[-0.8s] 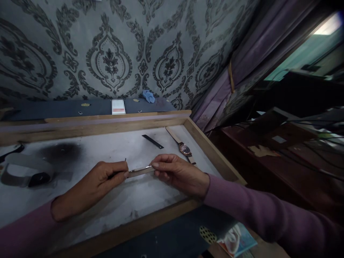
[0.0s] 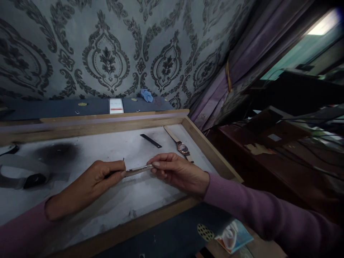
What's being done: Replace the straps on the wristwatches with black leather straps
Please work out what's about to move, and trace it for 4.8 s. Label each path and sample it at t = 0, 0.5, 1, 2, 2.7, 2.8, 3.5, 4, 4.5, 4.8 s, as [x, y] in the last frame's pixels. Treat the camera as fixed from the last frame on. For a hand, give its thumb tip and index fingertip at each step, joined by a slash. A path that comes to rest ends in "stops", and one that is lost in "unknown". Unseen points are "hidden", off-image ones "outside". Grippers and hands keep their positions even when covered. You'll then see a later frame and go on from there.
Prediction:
silver wristwatch with tan strap: [127, 173] [127, 174] [126, 173] [130, 181] [125, 178] [126, 179] [127, 174] stops
thin metal pin tool: [145, 167] [142, 170] [138, 168] [135, 179] [135, 176] [135, 177] [138, 172] stops
left hand: [128, 172]/[115, 186] [127, 174]/[114, 187] [123, 174]/[115, 186] [130, 181]/[119, 193] [129, 184]/[126, 190] [130, 183]/[125, 192] [133, 177]/[130, 187] [134, 176]/[131, 187] [132, 176]/[132, 186] [132, 176]/[129, 188]
right hand: [152, 164]/[149, 163] [149, 169]/[147, 167] [149, 168]/[141, 168] [139, 179]/[135, 183] [140, 177]/[139, 184] [140, 177]/[138, 184] [140, 172]/[140, 178] stops

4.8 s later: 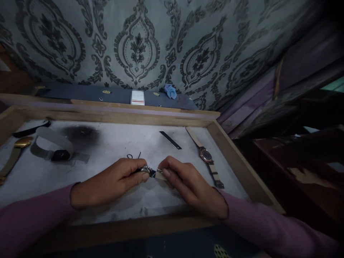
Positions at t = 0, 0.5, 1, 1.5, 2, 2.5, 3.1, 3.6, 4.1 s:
thin metal pin tool: [160, 171] [168, 155] [182, 153] [178, 156] [170, 158] [175, 156] [173, 159] [171, 162] [165, 171]
left hand: [152, 173]/[146, 185] [149, 174]/[140, 184] [148, 176]/[144, 187] [147, 179]/[144, 188] [152, 176]/[155, 185] [150, 174]/[155, 186] [149, 173]/[154, 184] [149, 174]/[154, 184] [152, 177]/[157, 188]
right hand: [163, 172]/[161, 179] [167, 155]/[167, 163] [181, 147]/[179, 153] [180, 148]/[178, 155] [167, 149]/[165, 158] [175, 147]/[169, 155] [177, 150]/[168, 156] [174, 154]/[164, 160] [167, 160]/[163, 172]

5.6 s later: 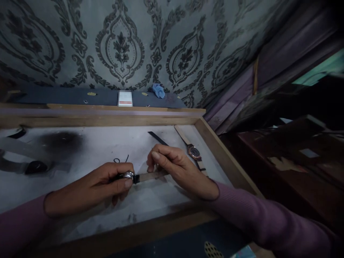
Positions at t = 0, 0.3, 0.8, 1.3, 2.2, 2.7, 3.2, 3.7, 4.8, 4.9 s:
silver wristwatch with tan strap: [129, 176] [132, 183] [130, 181] [131, 180] [133, 177] [129, 176] [128, 178] [129, 177] stops
thin metal pin tool: [155, 166] [155, 164] [157, 160] [157, 162] [143, 173] [147, 172] [157, 165] [162, 158] stops
left hand: [137, 181]/[126, 195] [137, 186]/[135, 196] [136, 184]/[147, 190] [137, 183]/[146, 190] [141, 178]/[141, 193] [139, 178]/[141, 187] [136, 181]/[146, 187] [136, 179]/[140, 190] stops
right hand: [150, 152]/[150, 169] [150, 151]/[151, 167] [154, 147]/[154, 164] [153, 148]/[153, 164] [147, 177]/[151, 191] [147, 166]/[151, 179] [153, 151]/[152, 167] [160, 142]/[158, 155] [158, 143]/[158, 156] [158, 146]/[157, 158]

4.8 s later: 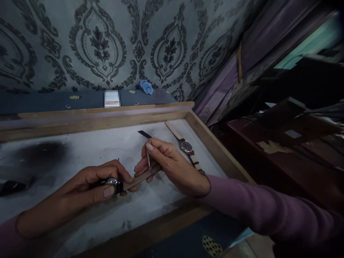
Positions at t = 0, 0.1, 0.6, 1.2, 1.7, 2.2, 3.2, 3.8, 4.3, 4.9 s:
silver wristwatch with tan strap: [113, 184] [113, 183] [116, 181] [116, 181] [119, 179] [117, 178] [117, 176] [118, 175] [118, 177] [120, 178]
thin metal pin tool: [148, 158] [148, 157] [140, 167] [130, 181] [132, 180] [129, 177] [130, 175] [130, 175] [129, 174] [133, 177]
left hand: [121, 186]/[125, 197] [120, 185]/[125, 197] [123, 183]/[127, 192] [123, 183]/[124, 196] [124, 182]/[124, 196] [121, 178]/[121, 195] [123, 176]/[122, 192] [123, 176]/[123, 191] [123, 176]/[123, 190] [123, 178]/[124, 193]
right hand: [144, 144]/[145, 158] [144, 146]/[145, 160] [134, 175]/[143, 190] [133, 183]/[139, 195] [136, 183]/[134, 194] [133, 181]/[120, 183] [132, 177]/[133, 189] [135, 178]/[133, 187] [139, 178]/[128, 183] [140, 180]/[132, 189]

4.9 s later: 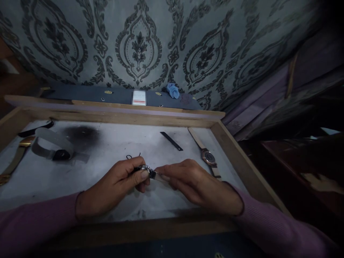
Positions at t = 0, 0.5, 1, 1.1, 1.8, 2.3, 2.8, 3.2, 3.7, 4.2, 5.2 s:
silver wristwatch with tan strap: [146, 171] [147, 171] [146, 171] [146, 171] [146, 175] [145, 180] [144, 181] [146, 180] [147, 178] [146, 175] [146, 176]
thin metal pin tool: [157, 173] [157, 173] [157, 174] [156, 174] [156, 178] [154, 180] [153, 183] [153, 182] hidden hidden hidden
left hand: [150, 171]/[148, 185] [151, 170]/[149, 185] [151, 171]/[150, 186] [150, 172]/[150, 185] [151, 176]/[146, 191] [149, 183]/[137, 194] [148, 184]/[138, 195] [149, 183]/[140, 192] [148, 181]/[141, 189] [150, 178]/[143, 189] [149, 177]/[143, 188]
right hand: [165, 177]/[154, 183] [167, 177]/[154, 182] [164, 178]/[152, 182] [164, 178]/[152, 182] [161, 182]/[152, 188] [155, 182]/[152, 195] [153, 186]/[152, 197] [156, 185]/[157, 196] [157, 183]/[163, 194] [161, 181]/[161, 190] [153, 179]/[158, 192]

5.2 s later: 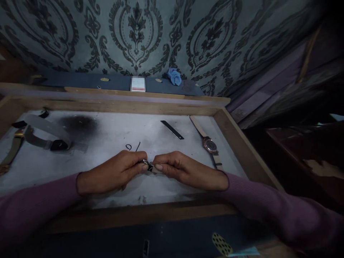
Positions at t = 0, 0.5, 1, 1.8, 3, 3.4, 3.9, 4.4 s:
left hand: [150, 165]/[143, 175] [151, 165]/[146, 174] [150, 160]/[145, 171] [149, 162]/[145, 172] [150, 168]/[148, 172] [149, 167]/[148, 175] [153, 164]/[148, 171] [154, 162]/[147, 168]
right hand: [153, 167]/[159, 179] [152, 166]/[160, 176] [151, 162]/[164, 173] [152, 161]/[163, 175] [153, 167]/[164, 177] [154, 166]/[165, 176] [157, 167]/[165, 175] [157, 164]/[160, 173]

